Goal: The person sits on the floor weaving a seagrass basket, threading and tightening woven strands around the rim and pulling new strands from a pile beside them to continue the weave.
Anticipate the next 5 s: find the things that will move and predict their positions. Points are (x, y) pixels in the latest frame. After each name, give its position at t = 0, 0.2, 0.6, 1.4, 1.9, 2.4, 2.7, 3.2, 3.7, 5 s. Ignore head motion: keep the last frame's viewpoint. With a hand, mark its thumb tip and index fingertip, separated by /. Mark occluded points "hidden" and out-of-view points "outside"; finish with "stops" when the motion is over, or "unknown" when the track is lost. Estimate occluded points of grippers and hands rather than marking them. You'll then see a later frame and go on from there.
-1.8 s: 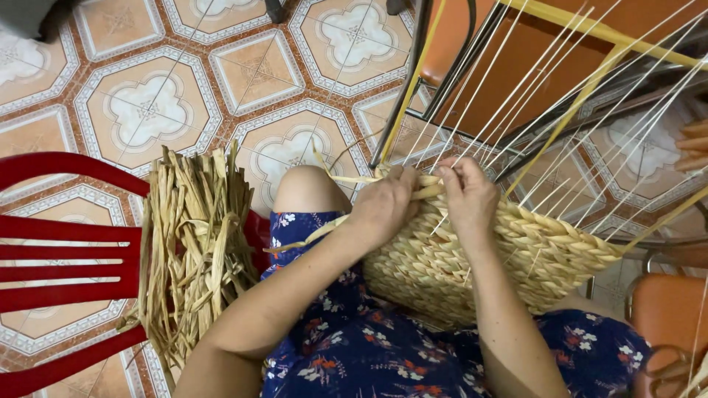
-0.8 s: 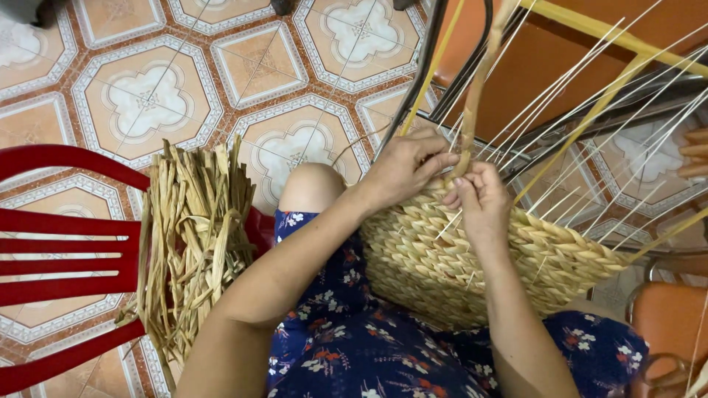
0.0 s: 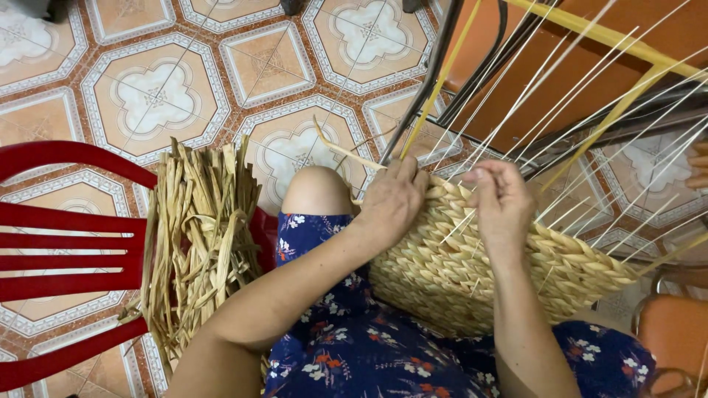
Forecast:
long pale seagrass strand: (442, 188) (348, 175) (382, 123) (327, 134) (400, 176) (403, 172) (418, 93) (376, 118) (403, 169) (420, 48)
short tan seagrass strand: (348, 155) (340, 155) (354, 142) (320, 156) (307, 163) (314, 142) (348, 160) (339, 153) (329, 147) (380, 187)
left hand: (409, 192)/(412, 176) (415, 184)/(412, 169) (446, 180)/(427, 171) (390, 140)/(420, 106) (388, 175)/(375, 165) (399, 176)/(395, 162) (417, 171)/(412, 160) (422, 179)/(433, 172) (413, 189)/(396, 163) (414, 133)/(430, 140)
right hand: (471, 177)/(472, 167) (444, 186)/(439, 174) (452, 176)/(442, 171) (435, 174)/(431, 162) (439, 169)/(441, 169) (410, 183)/(416, 172) (432, 170)/(434, 171) (431, 168)/(427, 164) (421, 164)/(421, 163) (412, 154)/(411, 159)

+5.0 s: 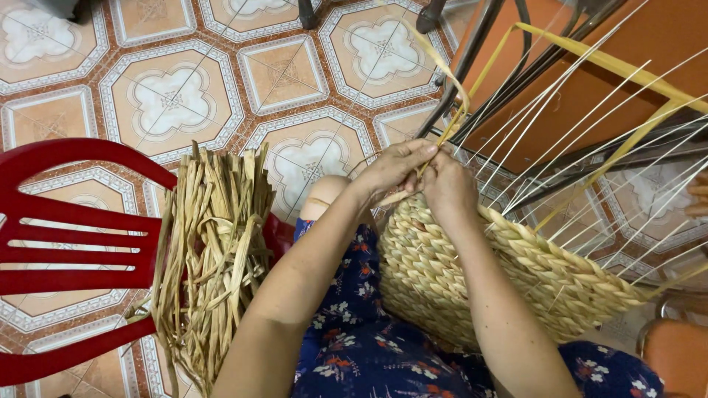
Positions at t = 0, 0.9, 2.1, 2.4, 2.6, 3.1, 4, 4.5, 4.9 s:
long pale seagrass strand: (442, 66) (358, 146) (446, 160) (409, 160) (429, 175) (475, 177) (456, 156) (447, 130) (382, 107)
short tan seagrass strand: (396, 197) (368, 190) (474, 166) (441, 184) (447, 204) (399, 225) (406, 222) (405, 232) (403, 238)
left hand: (433, 147)/(447, 154) (417, 226)/(400, 202) (415, 161)/(424, 171) (412, 175)/(418, 160) (417, 189)/(431, 174) (432, 183)/(429, 171) (426, 186)/(431, 175) (414, 187)/(415, 184) (416, 188)/(415, 183)
right hand: (428, 167)/(427, 171) (409, 162)/(404, 162) (456, 165)/(457, 163) (446, 200)/(451, 199) (431, 218)/(434, 218) (456, 193)/(457, 179) (450, 166)/(438, 151) (406, 172)/(392, 168) (383, 149)/(362, 137)

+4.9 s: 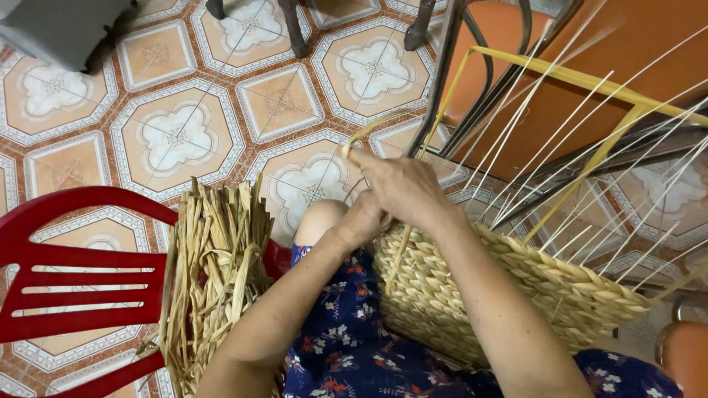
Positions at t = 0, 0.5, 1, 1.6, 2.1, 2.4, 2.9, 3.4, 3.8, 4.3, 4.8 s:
long pale seagrass strand: (365, 130) (510, 230) (514, 229) (511, 252) (536, 258) (512, 236) (467, 219) (465, 218) (531, 217) (519, 204) (474, 222)
short tan seagrass strand: (398, 254) (398, 240) (390, 237) (399, 252) (445, 189) (441, 197) (451, 223) (452, 224) (453, 225) (452, 219) (456, 231)
left hand: (407, 204)/(406, 199) (420, 189)/(420, 188) (422, 185)/(420, 184) (431, 183)/(430, 184) (434, 200)/(434, 199) (437, 193)/(437, 192) (433, 185)/(437, 181) (445, 205)/(448, 202) (446, 204)/(437, 198) (455, 202)/(449, 202) (458, 203)/(456, 204)
right hand: (369, 170)/(349, 160) (451, 208)/(445, 184) (450, 224)/(445, 212) (419, 249)/(411, 227) (459, 202)/(454, 187) (427, 217)/(431, 217) (477, 227)/(485, 230) (478, 225)/(483, 223) (472, 212)/(473, 195) (493, 228)/(479, 217) (480, 225)/(478, 227)

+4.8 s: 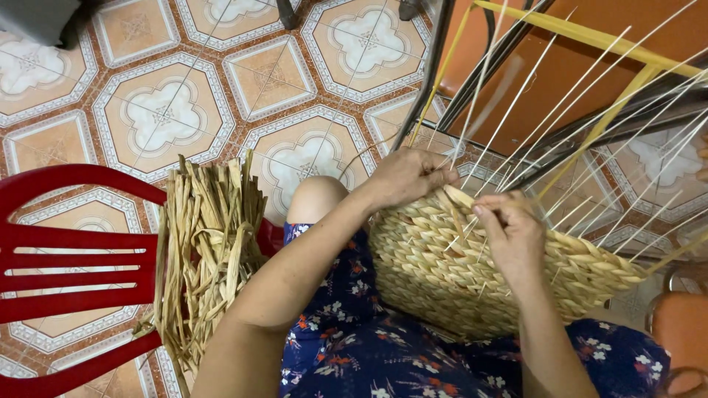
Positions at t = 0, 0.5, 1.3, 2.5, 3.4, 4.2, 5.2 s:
woven seagrass basket on yellow frame: (494, 243) (502, 242) (498, 243) (498, 245) (476, 243) (491, 240) (504, 241)
long pale seagrass strand: (470, 203) (535, 226) (537, 231) (486, 212) (483, 208) hidden hidden
long yellowish seagrass strand: hidden hidden hidden hidden (169, 262) (443, 274) (478, 204)
left hand: (453, 183)/(452, 185) (459, 177)/(458, 161) (460, 185)/(462, 182) (425, 226)/(439, 204) (179, 227)/(176, 227) (483, 277)/(493, 259) (457, 209)/(451, 205)
right hand: (477, 206)/(474, 208) (465, 231)/(467, 213) (463, 202)/(462, 201) (495, 211)/(498, 214) (505, 216)/(506, 220) (591, 262)/(583, 259) (467, 201)/(470, 194)

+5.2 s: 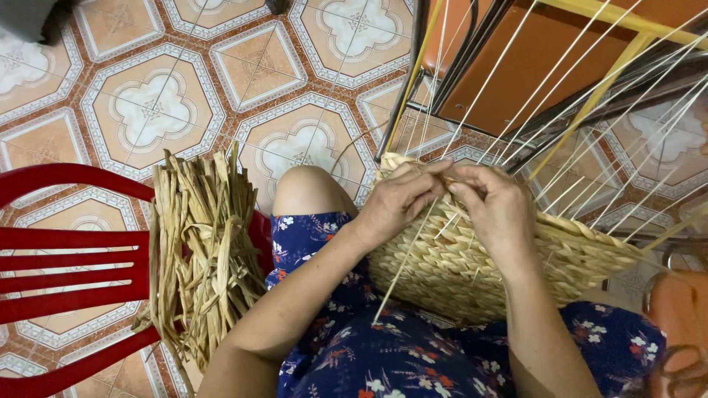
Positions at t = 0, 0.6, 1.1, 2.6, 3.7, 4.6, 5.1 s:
long yellowish seagrass strand: (465, 190) (477, 200) (517, 207) (485, 202) (557, 211) (579, 196) (592, 191)
left hand: (443, 196)/(437, 192) (451, 181)/(458, 179) (453, 176)/(449, 179) (470, 172)/(469, 166) (469, 194)/(467, 191) (477, 185)/(480, 186) (473, 183)/(471, 185)
right hand: (454, 188)/(457, 180) (474, 209)/(482, 211) (488, 166)/(485, 166) (473, 225)/(482, 218) (483, 189)/(487, 188) (531, 204)/(524, 198) (524, 198)/(506, 192)

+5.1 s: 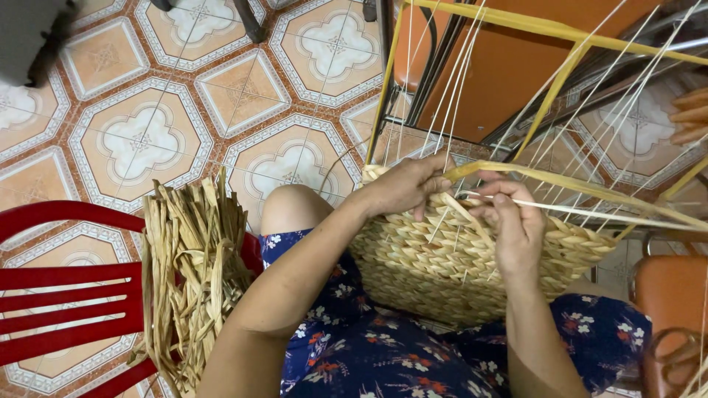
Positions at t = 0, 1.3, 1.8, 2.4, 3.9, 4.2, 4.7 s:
woven seagrass basket on yellow frame: (473, 230) (475, 229) (475, 229) (475, 229) (481, 229) (456, 230) (454, 229)
long yellowish seagrass strand: (564, 182) (495, 214) (493, 208) (477, 205) (498, 209) (507, 208) (500, 206)
left hand: (452, 183)/(450, 185) (462, 179)/(464, 184) (459, 172)/(459, 158) (466, 185)/(459, 188) (453, 187)/(461, 169) (264, 174)/(252, 152) (159, 231)/(162, 229)
right hand: (502, 194)/(484, 190) (498, 221)/(505, 223) (489, 237)/(482, 236) (481, 189)/(477, 183) (522, 208)/(529, 217) (538, 217)/(543, 218) (531, 211)/(531, 214)

